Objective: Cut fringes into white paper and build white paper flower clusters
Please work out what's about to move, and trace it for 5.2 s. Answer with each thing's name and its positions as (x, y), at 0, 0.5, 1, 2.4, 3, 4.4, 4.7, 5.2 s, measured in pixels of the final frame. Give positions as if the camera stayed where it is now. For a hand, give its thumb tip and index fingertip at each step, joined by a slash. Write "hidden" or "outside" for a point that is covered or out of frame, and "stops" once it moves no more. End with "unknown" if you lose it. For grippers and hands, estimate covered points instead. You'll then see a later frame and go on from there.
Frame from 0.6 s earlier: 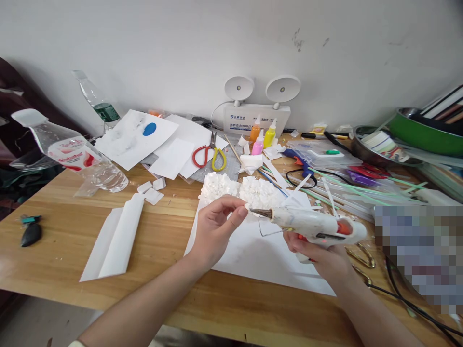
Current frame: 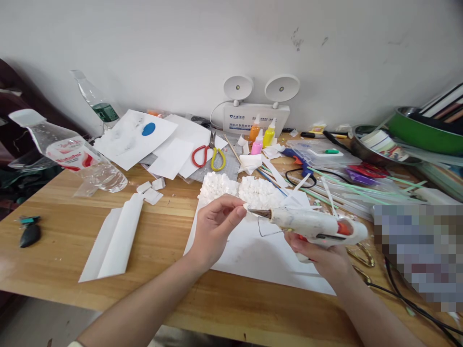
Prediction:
white hot glue gun: (313, 226) (317, 225) (317, 225) (300, 166) stops
tiny white paper petal: (246, 207) (248, 209) (250, 211) (234, 200) (244, 209) hidden hidden hidden
left hand: (243, 209)/(246, 208) (244, 209)/(247, 211) (248, 213)/(251, 215) (230, 201)/(231, 201) (241, 214)/(243, 215) unknown
right hand: (287, 238)/(295, 247) (291, 237)/(298, 249) (291, 237)/(297, 248) (291, 172)/(296, 174) (290, 196)/(290, 201) (281, 211)/(280, 217) stops

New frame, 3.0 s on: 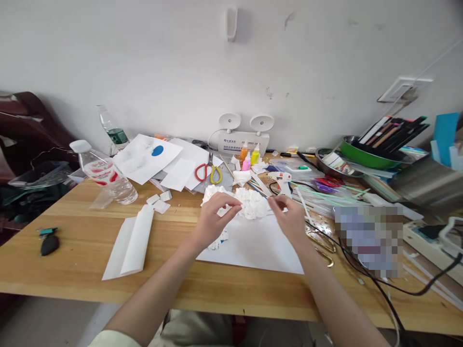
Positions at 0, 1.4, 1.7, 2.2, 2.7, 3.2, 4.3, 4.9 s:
right hand: (272, 199)/(273, 203) (267, 211)/(267, 216) (267, 210)/(268, 216) (268, 211)/(269, 217) (268, 211)/(269, 217) (273, 208)/(273, 214) (284, 209)/(281, 212) (271, 196)/(268, 197)

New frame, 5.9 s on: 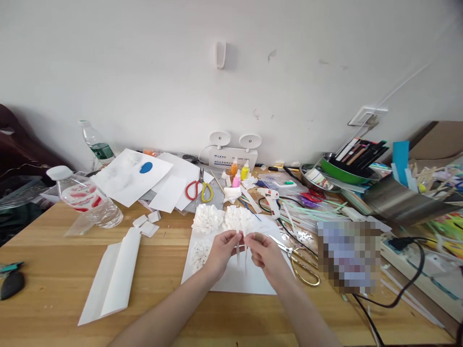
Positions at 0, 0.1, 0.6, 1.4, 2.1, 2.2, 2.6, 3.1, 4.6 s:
bunch of thin white paper strips: (239, 251) (240, 250) (238, 245) (237, 245) (235, 242) (235, 250) stops
right hand: (246, 236)/(250, 241) (241, 239)/(244, 245) (239, 242)/(242, 247) (252, 233)/(252, 234) (266, 232)/(267, 233) (264, 235)/(265, 237) (239, 233)/(239, 237) (239, 232)/(240, 232) (266, 226)/(264, 226)

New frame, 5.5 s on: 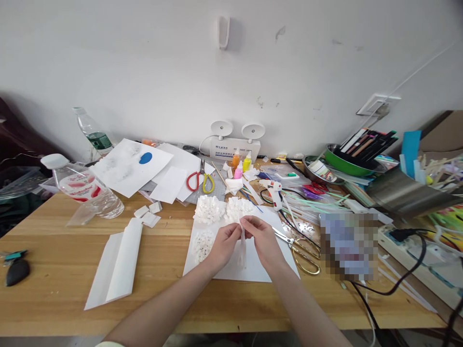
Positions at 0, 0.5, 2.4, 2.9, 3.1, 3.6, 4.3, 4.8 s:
bunch of thin white paper strips: (242, 243) (243, 244) (244, 244) (244, 246) (244, 247) (245, 248) (223, 183) (219, 177)
left hand: (244, 224)/(250, 235) (246, 225)/(249, 240) (246, 226)/(252, 236) (246, 227)/(247, 241) (247, 227)/(249, 239) (248, 229)/(252, 241) (224, 170)/(226, 174) (219, 166)/(217, 169)
right hand: (242, 220)/(242, 222) (243, 221)/(246, 215) (283, 219)/(285, 219) (245, 227)/(245, 230) (245, 226)/(245, 228) (248, 228)/(248, 226) (282, 214)/(278, 211) (285, 212)/(281, 210)

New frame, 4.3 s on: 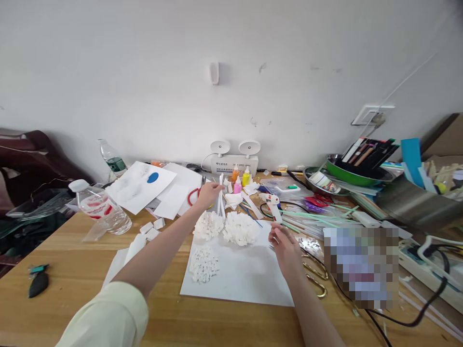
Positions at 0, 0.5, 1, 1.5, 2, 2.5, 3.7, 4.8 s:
left hand: (221, 186)/(224, 190) (219, 182)/(217, 184) (222, 205)/(226, 204) outside/(272, 287) (229, 340)/outside (195, 317)/(210, 307) (156, 239)/(154, 234) (151, 238)/(154, 240)
right hand: (276, 228)/(273, 225) (280, 226)/(277, 224) (285, 229)/(276, 240) (275, 315)/(258, 297) (280, 275)/(279, 274) (248, 290)/(243, 274) (251, 293)/(248, 273) (253, 289)/(248, 276)

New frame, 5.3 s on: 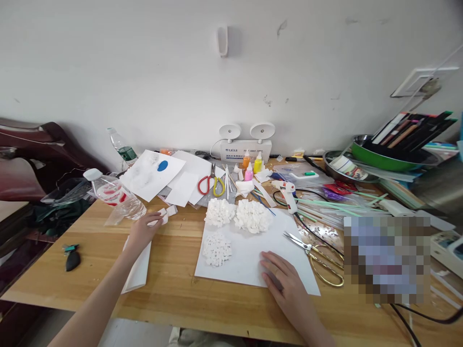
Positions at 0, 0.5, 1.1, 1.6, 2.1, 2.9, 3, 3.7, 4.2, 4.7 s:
small white paper square: (163, 218) (163, 213) (243, 264) (247, 260) (247, 267) (255, 262) (254, 262) (244, 264) (240, 258) (197, 238)
left hand: (163, 219)/(164, 219) (164, 215)/(163, 214) (244, 260)/(251, 260) (245, 257)/(246, 265) (244, 258)/(241, 258) (254, 266)/(259, 263) (254, 265)/(258, 264) (244, 256)/(246, 270) (234, 249)/(235, 262) (200, 237)/(203, 247)
right hand: (266, 274)/(260, 263) (265, 275)/(259, 263) (247, 262)/(240, 249) (254, 258)/(253, 255) (253, 264)/(256, 272) (253, 263)/(258, 270) (252, 264)/(257, 273) (251, 265)/(257, 276) (252, 258)/(259, 270) (252, 261)/(257, 271)

